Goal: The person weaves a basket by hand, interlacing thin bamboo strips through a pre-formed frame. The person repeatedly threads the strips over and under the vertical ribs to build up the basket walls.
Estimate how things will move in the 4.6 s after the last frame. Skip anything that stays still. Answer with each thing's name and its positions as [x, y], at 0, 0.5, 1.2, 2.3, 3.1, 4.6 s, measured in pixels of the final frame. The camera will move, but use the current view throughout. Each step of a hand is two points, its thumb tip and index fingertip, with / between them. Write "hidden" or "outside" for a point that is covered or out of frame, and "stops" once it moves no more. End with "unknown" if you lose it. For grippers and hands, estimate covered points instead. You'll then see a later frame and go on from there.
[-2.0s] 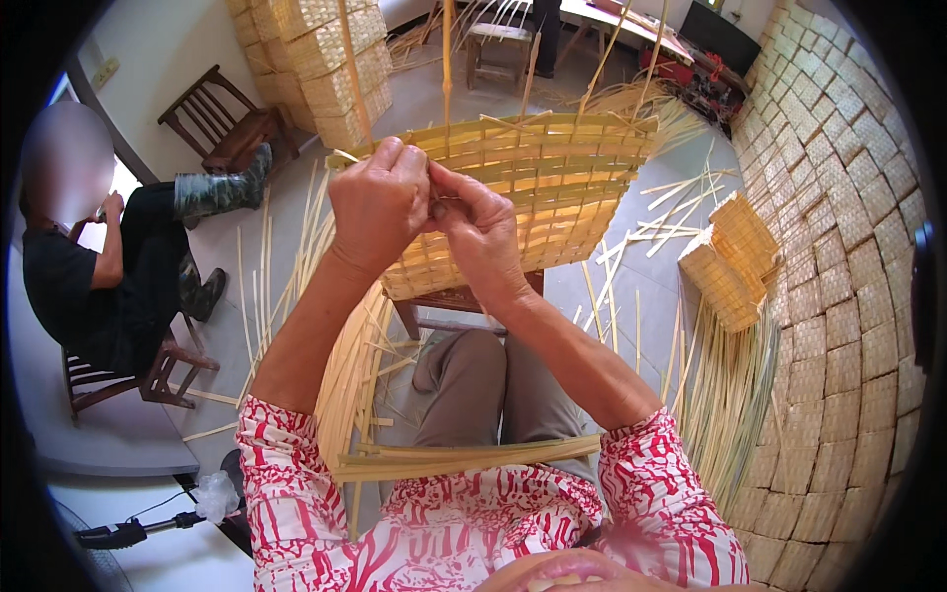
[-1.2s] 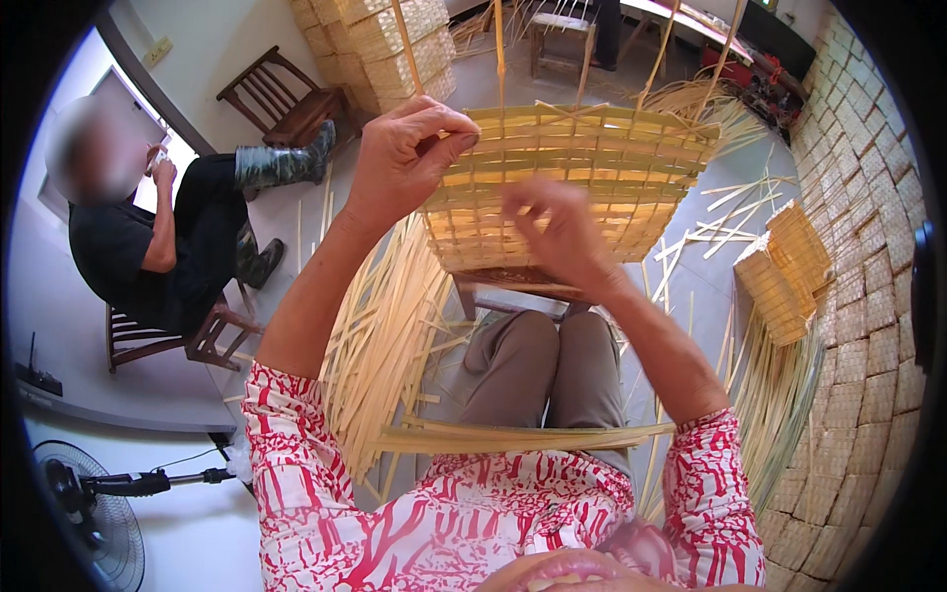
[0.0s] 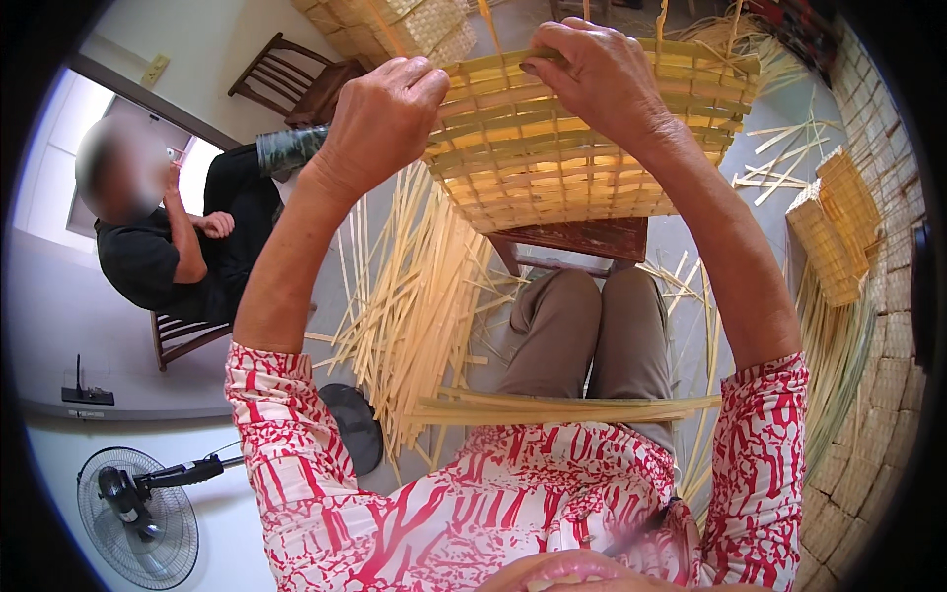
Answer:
partly woven bamboo basket: [574, 141] [573, 143] [559, 143] [507, 116] [527, 124] [533, 142]
left hand: [433, 96]/[433, 90] [431, 101]/[407, 56] [411, 76]/[402, 49] [581, 162]/[564, 144] [636, 156]/[635, 130] [608, 19]/[614, 8]
right hand: [528, 62]/[542, 47] [538, 65]/[552, 56] [541, 72]/[541, 33] [579, 399]/[588, 391] [639, 18]/outside [615, 19]/[618, 24]

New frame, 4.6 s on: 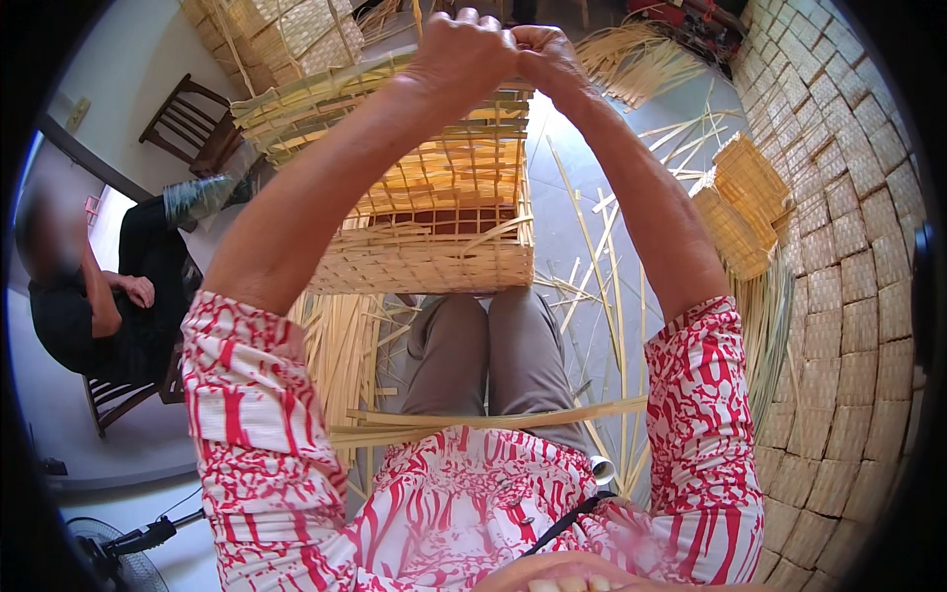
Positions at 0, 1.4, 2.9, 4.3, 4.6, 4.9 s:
left hand: [475, 53]/[482, 41] [411, 99]/[418, 98] [406, 73]/[407, 54] [416, 79]/[412, 77] [416, 76]/[413, 76] [404, 68]/[408, 49]
right hand: [487, 50]/[491, 53] [463, 50]/[457, 33] [460, 71]/[464, 67] [466, 81]/[458, 77] [455, 94]/[438, 84] [460, 252]/[441, 242]

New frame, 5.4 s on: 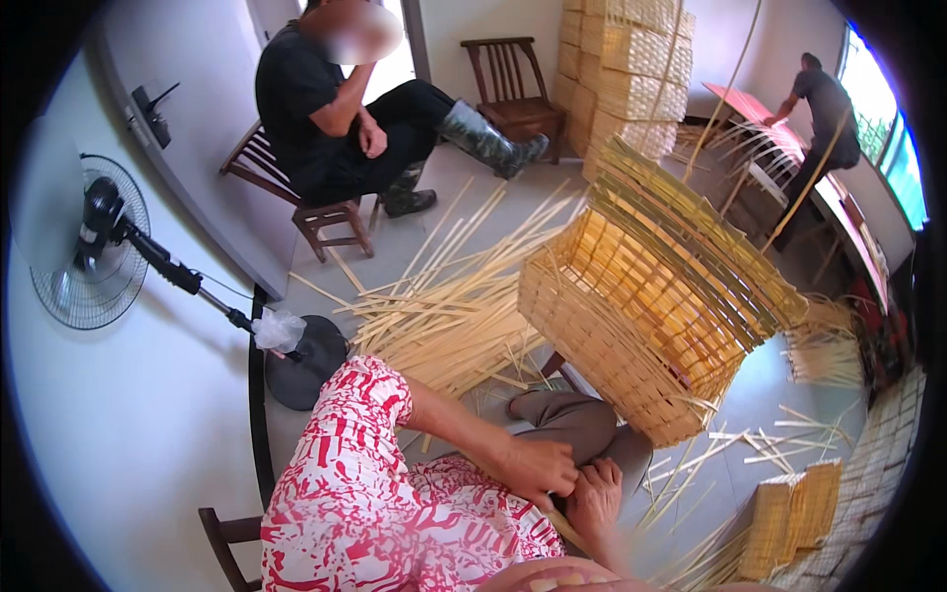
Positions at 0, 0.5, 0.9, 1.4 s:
left hand: [545, 508]/[556, 491] [540, 521]/[537, 505] [527, 512]/[530, 505] [534, 533]/[553, 517]
right hand: [572, 484]/[576, 477] [564, 486]/[567, 485] [567, 484]/[567, 472] [680, 346]/[690, 326]

